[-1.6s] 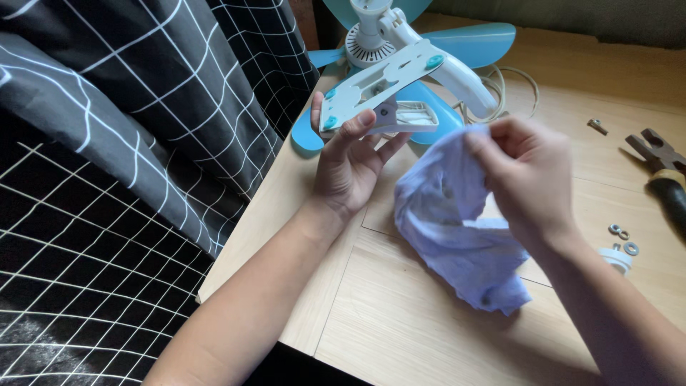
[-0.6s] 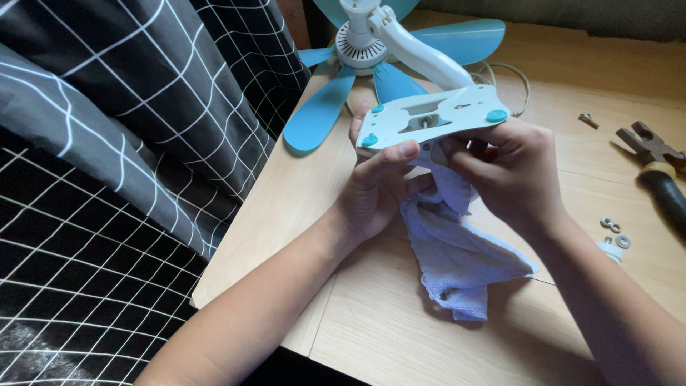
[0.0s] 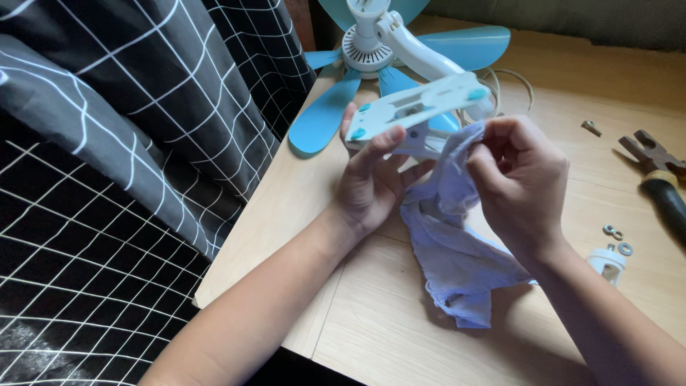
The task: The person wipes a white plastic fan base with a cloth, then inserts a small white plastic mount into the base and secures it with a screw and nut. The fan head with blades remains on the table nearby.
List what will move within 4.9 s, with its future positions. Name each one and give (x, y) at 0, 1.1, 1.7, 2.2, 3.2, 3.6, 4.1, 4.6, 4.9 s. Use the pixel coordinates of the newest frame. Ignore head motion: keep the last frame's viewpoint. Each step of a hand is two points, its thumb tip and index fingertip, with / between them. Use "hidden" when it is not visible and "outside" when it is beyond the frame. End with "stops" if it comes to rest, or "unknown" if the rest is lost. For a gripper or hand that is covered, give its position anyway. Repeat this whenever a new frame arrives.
white plastic fan clamp base: (418, 116) (418, 118) (407, 126) (415, 127) (450, 156) (440, 145) (448, 148) (427, 137) (427, 137)
light blue cloth: (457, 236) (445, 237) (467, 234) (480, 234) (490, 266) (489, 257) (490, 261) (491, 245) (484, 240)
left hand: (397, 136)/(362, 96) (395, 139)/(361, 108) (381, 136)/(379, 111) (344, 115)/(412, 113) (395, 151)/(408, 118) (385, 136)/(422, 115) (393, 140)/(415, 114) (376, 130)/(412, 111) (374, 126)/(415, 111)
right hand: (474, 144)/(473, 136) (426, 161)/(418, 140) (508, 139)/(499, 130) (504, 123)/(504, 114) (467, 153)/(464, 141) (483, 151)/(473, 137) (465, 143)/(461, 137) (503, 151)/(517, 137) (492, 143)/(500, 130)

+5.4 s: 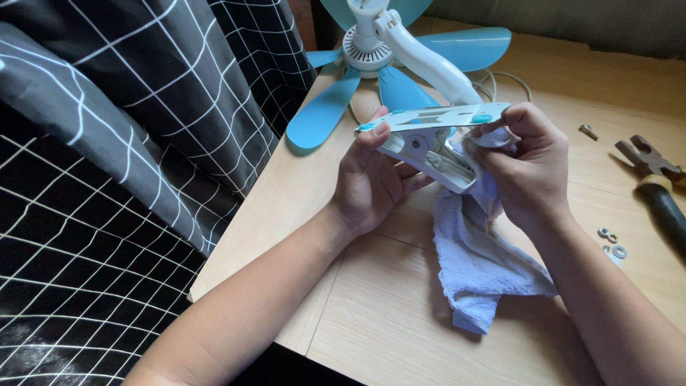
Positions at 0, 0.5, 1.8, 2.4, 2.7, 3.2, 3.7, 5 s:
white plastic fan clamp base: (431, 137) (426, 135) (448, 157) (444, 160) (444, 158) (442, 156) (402, 124) (411, 131)
light blue cloth: (480, 244) (482, 243) (484, 268) (482, 271) (482, 273) (479, 272) (481, 261) (470, 255)
left hand: (382, 125)/(418, 112) (374, 122)/(412, 111) (404, 145)/(422, 121) (401, 146)/(416, 120) (398, 145)/(409, 116) (399, 148)/(398, 113) (339, 104)/(385, 93) (350, 111)/(374, 85)
right hand: (470, 146)/(489, 135) (490, 151)/(499, 141) (471, 147)/(468, 142) (457, 167)/(455, 156) (454, 176)/(453, 161) (454, 172)/(456, 162) (474, 157)/(468, 145) (474, 159)/(468, 154)

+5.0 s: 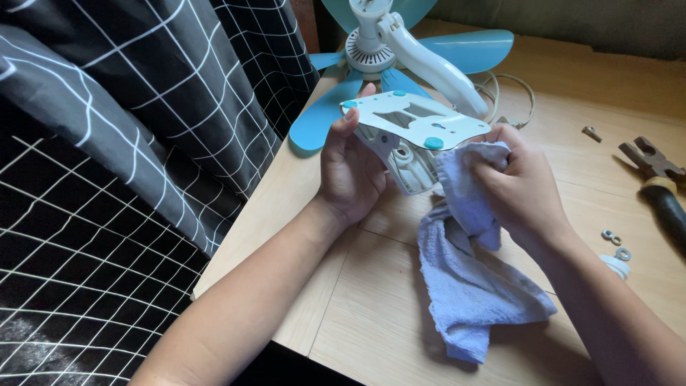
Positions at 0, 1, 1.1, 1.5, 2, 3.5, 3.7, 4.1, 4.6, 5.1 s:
white plastic fan clamp base: (412, 133) (420, 140) (421, 141) (425, 141) (430, 140) (423, 134) (426, 138) (421, 133) stops
light blue cloth: (472, 257) (472, 263) (471, 263) (469, 267) (462, 267) (455, 263) (455, 264) (454, 263) (428, 268) (428, 266)
left hand: (350, 114)/(375, 88) (366, 117)/(382, 94) (368, 117)/(385, 93) (371, 120)/(384, 95) (380, 129)/(385, 95) (368, 124)/(377, 90) (371, 122)/(382, 90) (371, 123)/(374, 84) (387, 142)/(377, 82) (380, 134)/(378, 83)
right hand: (475, 161)/(469, 155) (452, 163)/(446, 157) (450, 164)/(445, 159) (455, 165)/(452, 160) (449, 155)/(446, 146) (455, 168)/(446, 138) (449, 174)/(434, 151) (436, 173)/(433, 158) (421, 177)/(419, 166) (425, 170)/(424, 152)

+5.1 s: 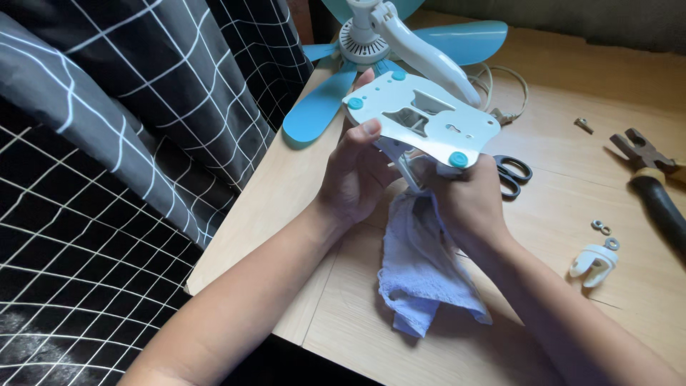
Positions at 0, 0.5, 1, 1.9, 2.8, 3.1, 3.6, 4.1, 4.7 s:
white plastic fan clamp base: (420, 122) (402, 112) (398, 127) (355, 86) (468, 169) (458, 174) (444, 172) stops
light blue cloth: (423, 259) (440, 240) (430, 256) (529, 158) (581, 113) stops
small white plastic mount: (594, 265) (594, 265) (594, 265) (594, 265) (594, 265) (594, 265) (594, 265) (602, 245) (513, 206)
small metal nut and washers: (605, 233) (605, 233) (605, 233) (605, 233) (605, 233) (605, 233) (611, 223) (611, 223) (564, 216)
left hand: (372, 125)/(371, 73) (335, 104)/(357, 65) (333, 109)/(372, 66) (281, 73)/(339, 40) (443, 225)/(483, 147) (438, 229)/(468, 170) (443, 217)/(460, 174) (564, 283)/(627, 259) (505, 233)/(527, 213)
right hand: (420, 162)/(420, 144) (456, 150)/(457, 147) (431, 198)/(422, 173) (527, 151)/(524, 115) (680, 63)/(685, 54) (593, 162)/(581, 150) (595, 238)/(576, 202) (595, 237)/(580, 208) (549, 231)/(540, 208)

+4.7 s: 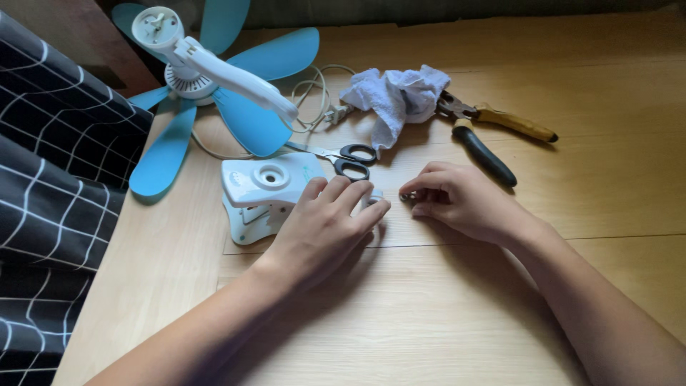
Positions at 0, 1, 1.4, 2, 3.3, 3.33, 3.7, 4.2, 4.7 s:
small white plastic mount: (370, 202) (377, 206) (377, 206) (377, 206) (393, 223) (394, 218) (414, 185) (410, 192) (376, 207)
left hand: (368, 231)/(379, 206) (207, 119)/(214, 112) (230, 124)/(238, 119) (263, 168)/(269, 147) (261, 248)/(282, 135) (269, 242)/(283, 136) (281, 233)/(291, 154) (307, 221)/(300, 147) (368, 225)/(378, 184)
right hand: (414, 211)/(401, 193) (438, 182)/(429, 172) (459, 158)/(464, 157) (415, 188)/(422, 145) (398, 243)/(375, 212) (399, 239)/(378, 205) (421, 200)/(411, 163) (420, 204)/(406, 169) (408, 229)/(381, 196)

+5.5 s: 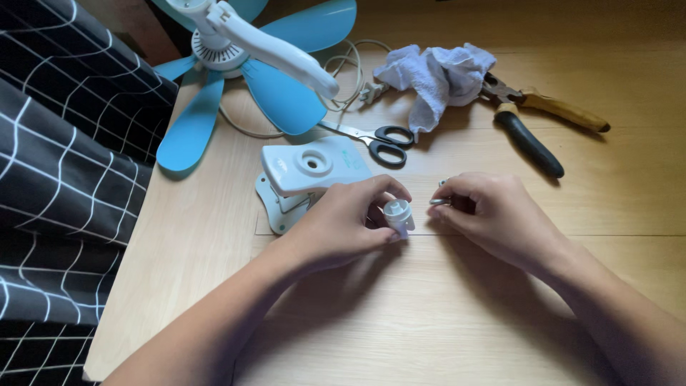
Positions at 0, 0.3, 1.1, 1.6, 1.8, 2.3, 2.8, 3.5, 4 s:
light blue cloth: (434, 79) (434, 79) (434, 79) (429, 88) (428, 137) (433, 135) (440, 132) (437, 133) (451, 138)
small white plastic mount: (398, 217) (399, 217) (399, 197) (385, 161) (401, 162) (430, 146) (444, 144) (437, 136) (431, 128)
silver screw: (439, 202) (435, 205) (425, 212) stops
left hand: (396, 234)/(405, 198) (391, 236)/(410, 200) (401, 216)/(400, 178) (390, 174)/(399, 157) (411, 179)/(405, 156) (446, 155)/(427, 146) (448, 153)/(456, 154) (426, 136)/(419, 90) (425, 140)/(414, 68)
right hand: (434, 211)/(431, 197) (424, 218)/(421, 197) (471, 143)/(469, 139) (451, 104)/(457, 100) (448, 128)/(449, 125) (456, 137)/(450, 126) (473, 131)/(468, 121) (472, 134)/(456, 111) (476, 114)/(467, 106)

